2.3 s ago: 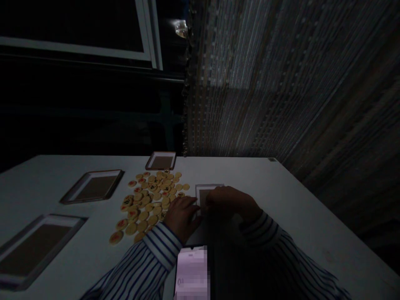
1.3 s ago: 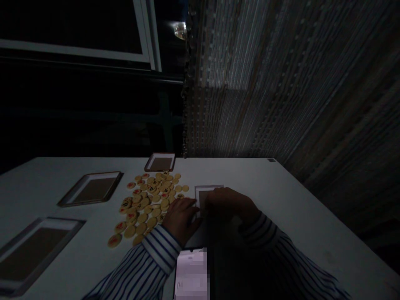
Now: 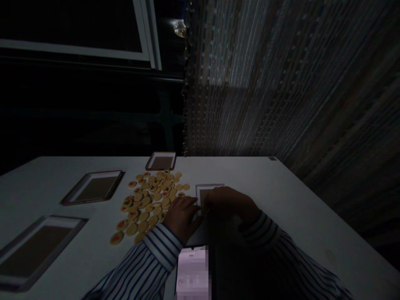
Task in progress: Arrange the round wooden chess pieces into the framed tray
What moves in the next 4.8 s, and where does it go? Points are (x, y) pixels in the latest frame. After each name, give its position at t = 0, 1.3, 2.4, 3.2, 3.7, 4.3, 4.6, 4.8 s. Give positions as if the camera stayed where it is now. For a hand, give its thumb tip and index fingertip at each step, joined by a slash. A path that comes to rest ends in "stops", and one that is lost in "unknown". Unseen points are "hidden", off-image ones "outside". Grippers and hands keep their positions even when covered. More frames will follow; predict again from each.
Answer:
round wooden chess piece with red character: hidden hidden hidden (153, 232) (152, 232) (152, 223) (155, 221) (159, 216)
left hand: (199, 217)/(201, 209) (176, 191)/(176, 188) (150, 230)/(150, 224) (151, 237)/(152, 226) (151, 236)/(152, 226) (150, 228)/(153, 216) (154, 225)/(158, 213) (159, 222)/(163, 209)
right hand: (208, 210)/(208, 206) (211, 188)/(204, 187) (188, 198)/(185, 196) (185, 206)/(183, 208) (185, 207)/(183, 209) (186, 203)/(181, 201) (191, 195)/(186, 191) (193, 192)/(188, 188)

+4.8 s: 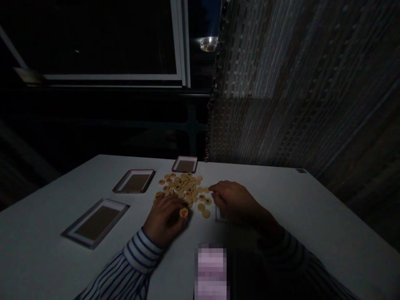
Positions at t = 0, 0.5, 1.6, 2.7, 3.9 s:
round wooden chess piece with red character: (184, 212) (202, 196) (212, 197) stops
left hand: (184, 217)/(187, 207) (201, 200)/(202, 192) (213, 202)/(211, 194) (210, 196)/(206, 194) (212, 198)/(208, 195)

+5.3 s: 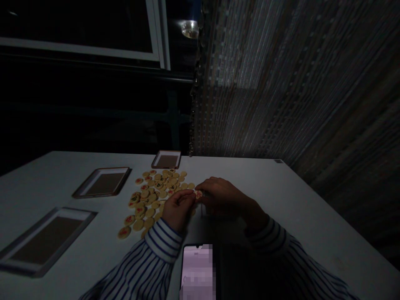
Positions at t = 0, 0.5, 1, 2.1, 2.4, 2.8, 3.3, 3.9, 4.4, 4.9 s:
round wooden chess piece with red character: (198, 194) (203, 194) (208, 197) hidden hidden hidden hidden hidden hidden hidden
left hand: (197, 195)/(193, 192) (199, 202)/(200, 197) (202, 217)/(203, 198) stops
right hand: (199, 199)/(195, 192) (205, 196)/(205, 195) (209, 198)/(211, 198) (207, 208)/(210, 207) (207, 208)/(210, 206) (207, 208)/(209, 206) (208, 210)/(210, 209) stops

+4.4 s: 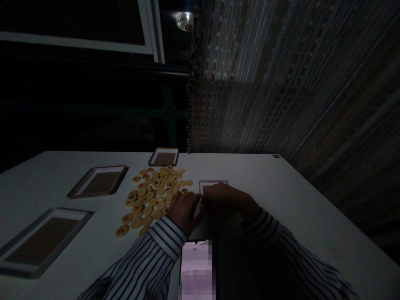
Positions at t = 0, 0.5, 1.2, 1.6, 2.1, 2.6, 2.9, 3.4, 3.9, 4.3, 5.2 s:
left hand: (200, 212)/(202, 197) (200, 212)/(201, 196) (203, 212)/(201, 196) (203, 207)/(200, 195) (192, 197)/(194, 192) (182, 188)/(182, 184) (173, 184)/(173, 182) (143, 179)/(143, 178) (109, 181)/(113, 181) (106, 189)/(110, 190) (165, 191)/(168, 187)
right hand: (206, 206)/(207, 206) (206, 207)/(207, 206) (206, 208)/(211, 201) (208, 188)/(210, 190) (207, 182)/(208, 184) (207, 176)/(207, 179) (208, 174)/(206, 177) (206, 173)/(202, 172) (202, 176)/(198, 175) (198, 181)/(195, 181) (195, 195)/(195, 196)

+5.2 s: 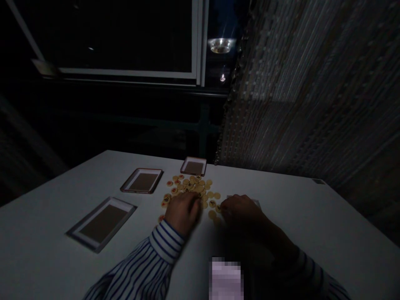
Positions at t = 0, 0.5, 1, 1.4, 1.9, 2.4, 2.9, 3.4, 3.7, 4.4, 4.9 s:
round wooden chess piece with dark character: (212, 214) (212, 214) (212, 214) (212, 214) (212, 215) (211, 214) (208, 216) (210, 220) (211, 222) (211, 226) (211, 226)
left hand: (198, 200)/(200, 196) (204, 223)/(206, 210) (204, 224)/(205, 210) (205, 227)/(206, 209) (208, 225)/(210, 212) (207, 219)/(209, 212) (205, 216)/(204, 209) (201, 212)/(200, 205) (186, 200)/(185, 196) (185, 201)/(186, 197) (183, 197)/(184, 193)
right hand: (225, 209)/(223, 210) (222, 219)/(222, 216) (220, 221)/(220, 219) (220, 221)/(220, 221) (218, 219)/(216, 217) (217, 218)/(214, 217) (215, 220)/(208, 216) (213, 223)/(212, 220) (214, 224)/(216, 223) (214, 226)/(218, 227) (219, 212)/(219, 211)

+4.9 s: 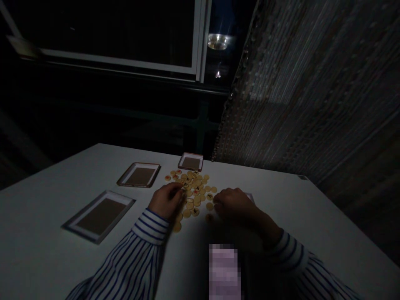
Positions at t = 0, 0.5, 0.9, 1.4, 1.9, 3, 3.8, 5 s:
round wooden chess piece with dark character: hidden hidden hidden (195, 194) (195, 198) (203, 203) hidden hidden
left hand: (183, 191)/(184, 187) (183, 197)/(186, 192) (184, 198)/(187, 193) (189, 200)/(191, 194) (193, 198)/(193, 195) (189, 202)/(191, 196) (191, 201)/(193, 199) (189, 192)/(190, 191)
right hand: (217, 205)/(216, 204) (198, 203)/(197, 199) (198, 203)/(197, 200) (197, 195)/(195, 194) (197, 195)/(193, 195) (203, 208)/(203, 201) (203, 212)/(203, 204) (195, 199)/(192, 192)

